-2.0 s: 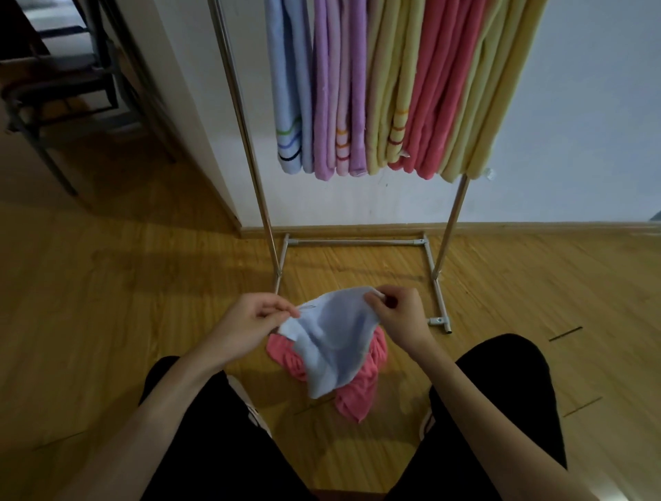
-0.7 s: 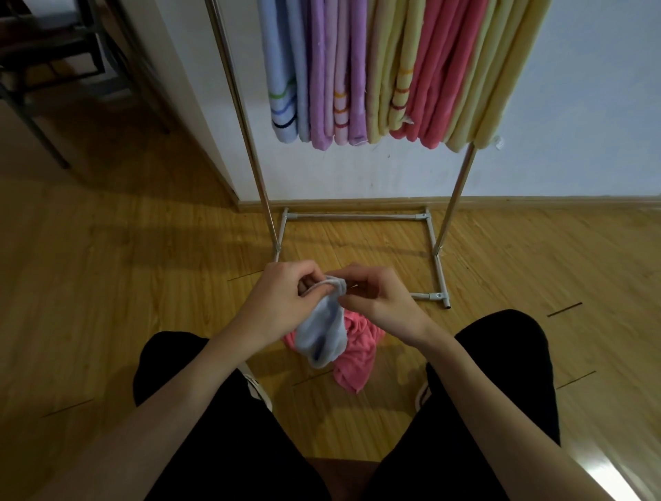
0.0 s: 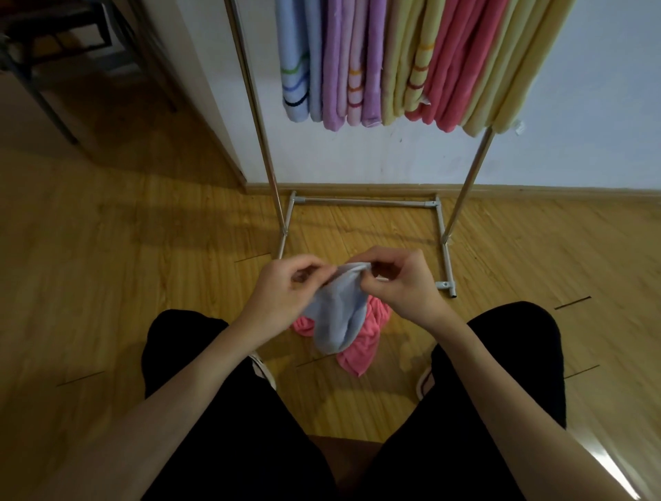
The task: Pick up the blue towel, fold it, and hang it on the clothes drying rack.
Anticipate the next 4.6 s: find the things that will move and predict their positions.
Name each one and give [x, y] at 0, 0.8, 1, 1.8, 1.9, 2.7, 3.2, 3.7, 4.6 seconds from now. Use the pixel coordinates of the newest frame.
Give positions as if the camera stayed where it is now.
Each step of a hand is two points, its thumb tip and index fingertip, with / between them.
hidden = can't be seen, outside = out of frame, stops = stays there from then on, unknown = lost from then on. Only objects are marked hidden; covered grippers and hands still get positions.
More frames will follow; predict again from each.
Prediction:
light blue towel: [339, 308] [350, 264] [344, 253] [357, 287] [358, 283] [348, 276] [356, 272] [357, 259] [338, 210]
left hand: [332, 269]/[337, 273] [281, 202]/[294, 200] [289, 169]/[318, 147] [304, 226]/[360, 220] [308, 219]/[356, 214] [348, 177]/[338, 183] [376, 157]/[356, 160] [378, 127]/[358, 128] [336, 280]/[329, 276]
right hand: [361, 272]/[346, 264] [422, 210]/[433, 199] [434, 170]/[434, 162] [407, 163]/[375, 158] [400, 161]/[376, 159] [378, 164]/[378, 151] [386, 165]/[385, 155] [388, 159]/[384, 129] [403, 29]/[414, 20]

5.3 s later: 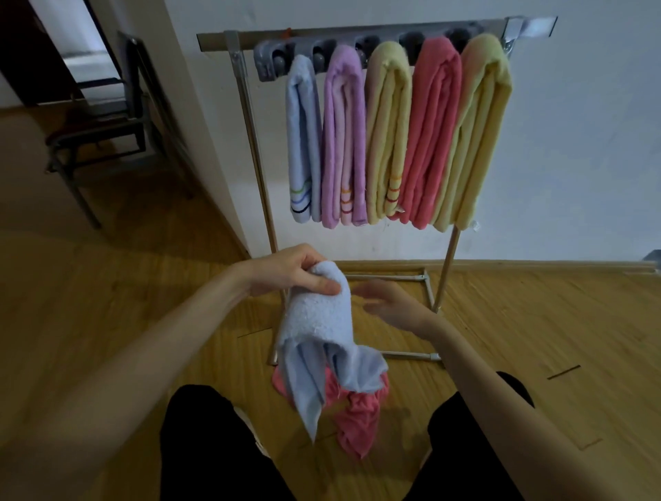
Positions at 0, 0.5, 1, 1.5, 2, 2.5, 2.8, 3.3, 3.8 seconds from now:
light blue towel: [320, 320] [322, 309] [330, 267] [311, 161] [297, 48] [306, 48] [307, 42] [312, 98] [316, 108]
left hand: [339, 290]/[333, 294] [324, 293]/[317, 299] [289, 256]/[309, 247] [271, 165]/[289, 141] [244, 48]/[269, 20] [265, 64]/[282, 30] [270, 64]/[283, 38] [289, 127]/[267, 81] [273, 159]/[269, 159]
right hand: [368, 309]/[351, 293] [341, 296]/[336, 301] [383, 256]/[358, 232] [338, 166]/[318, 152] [318, 53]/[311, 39] [333, 84]/[325, 56] [330, 81]/[321, 61] [330, 122]/[325, 107] [329, 142]/[328, 132]

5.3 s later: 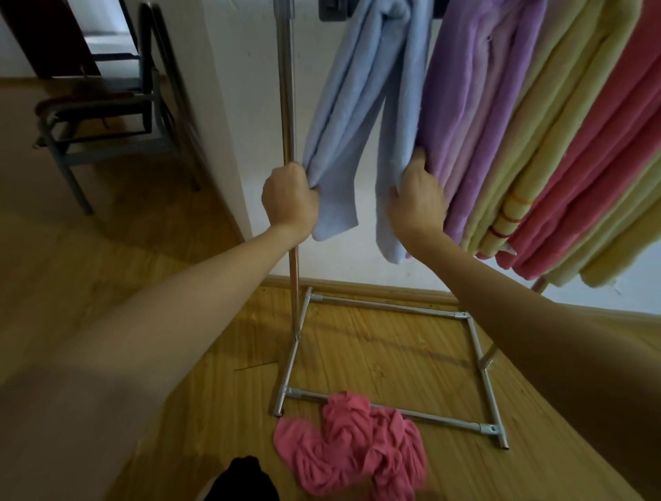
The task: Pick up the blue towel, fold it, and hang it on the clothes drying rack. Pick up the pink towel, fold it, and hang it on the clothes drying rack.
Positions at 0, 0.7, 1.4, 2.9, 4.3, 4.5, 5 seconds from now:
light blue towel: [372, 114] [469, 195] stops
pink towel: [325, 444] [325, 444] [339, 426] outside outside outside hidden
left hand: [314, 171]/[307, 172] [334, 361]/[325, 348] [339, 464]/[343, 440] outside outside outside outside/[511, 489]
right hand: [408, 183]/[414, 156] [394, 357]/[396, 330] [381, 469]/[367, 446] [410, 431]/[411, 435] outside outside [542, 490]/[521, 493]

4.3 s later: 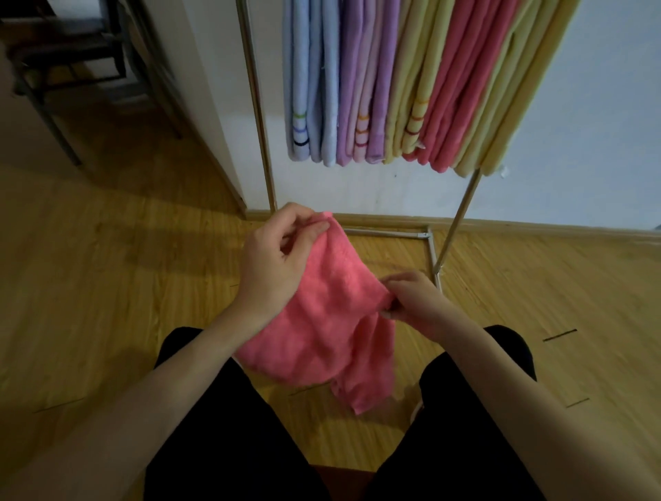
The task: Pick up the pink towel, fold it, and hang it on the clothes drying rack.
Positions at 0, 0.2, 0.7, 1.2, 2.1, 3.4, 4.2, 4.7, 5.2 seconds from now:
pink towel: [320, 310] [335, 313] [360, 300] [354, 298] [308, 299] [302, 309] [306, 241] [327, 291] [349, 299]
left hand: [322, 220]/[324, 220] [356, 206]/[349, 210] [359, 225]/[351, 221] [309, 282]/[313, 295] [261, 212]/[277, 212] [246, 225]/[252, 236] [252, 103]/[278, 106] [306, 223]/[357, 211] [329, 234]/[368, 243]
right hand: [387, 294]/[370, 294] [386, 280]/[370, 285] [363, 217]/[357, 224] [388, 201]/[378, 207] [354, 290]/[342, 286] [358, 257]/[359, 262] [412, 139]/[424, 131] [399, 145]/[385, 136] [391, 163]/[372, 153]

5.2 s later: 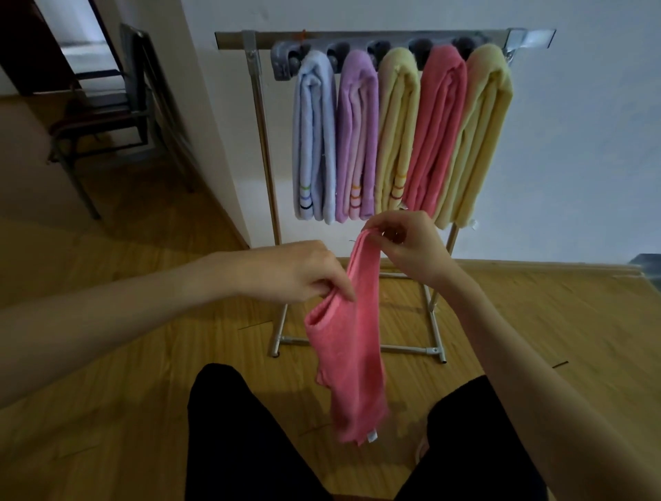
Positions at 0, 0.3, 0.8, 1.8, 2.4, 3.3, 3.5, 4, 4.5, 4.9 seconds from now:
pink towel: [351, 336] [349, 332] [350, 315] [357, 286] [345, 279] [332, 299] [330, 308] [341, 299] [322, 262] [290, 154]
left hand: [335, 289]/[363, 295] [343, 294]/[348, 291] [370, 239]/[365, 236] [378, 202]/[366, 196] [338, 311]/[336, 308] [354, 262]/[361, 269] [357, 268]/[364, 274] [322, 289]/[324, 291] [274, 247]/[293, 260] [260, 168]/[262, 162]
right hand: [377, 235]/[363, 229] [376, 235]/[367, 230] [372, 227]/[371, 218] [385, 199]/[379, 184] [370, 173]/[364, 161] [384, 317]/[371, 293] [365, 298]/[343, 278] [380, 277]/[385, 277] [373, 242]/[344, 257] [312, 167]/[308, 165]

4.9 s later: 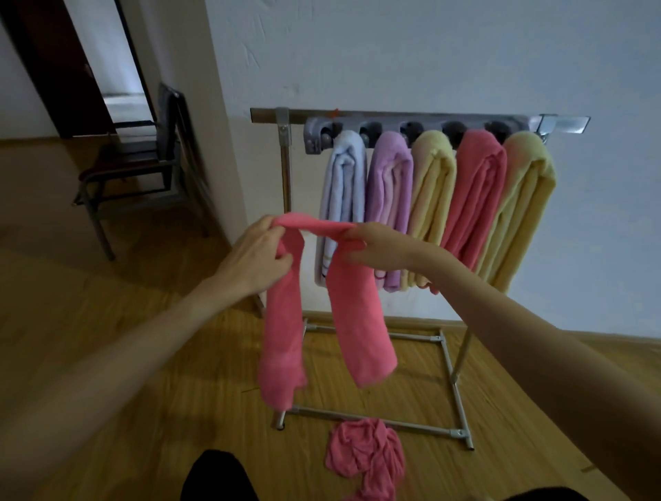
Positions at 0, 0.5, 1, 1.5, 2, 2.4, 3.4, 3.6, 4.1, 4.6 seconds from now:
pink towel: [320, 232] [295, 147] [301, 183] [307, 199] [312, 207] [315, 205] [316, 247] [316, 247] hidden hidden
pink towel: [370, 455] [370, 455] [370, 455] [370, 455] [370, 455] [370, 455] [370, 455] [370, 455] [370, 455] [357, 419]
left hand: [288, 249]/[291, 242] [267, 141]/[271, 149] [278, 132]/[280, 138] [295, 159]/[300, 159] [294, 228]/[285, 213] [305, 252]/[301, 248] [298, 315]/[294, 312] [313, 363]/[311, 356] [336, 483]/[338, 480] [346, 500]/[341, 496]
right hand: [345, 250]/[339, 245] [308, 182]/[311, 166] [304, 178]/[320, 149] [320, 216]/[321, 201] [319, 221]/[323, 189] [316, 225]/[331, 207] [325, 297]/[326, 288] [356, 352]/[355, 341] [385, 485]/[381, 472] outside/[363, 482]

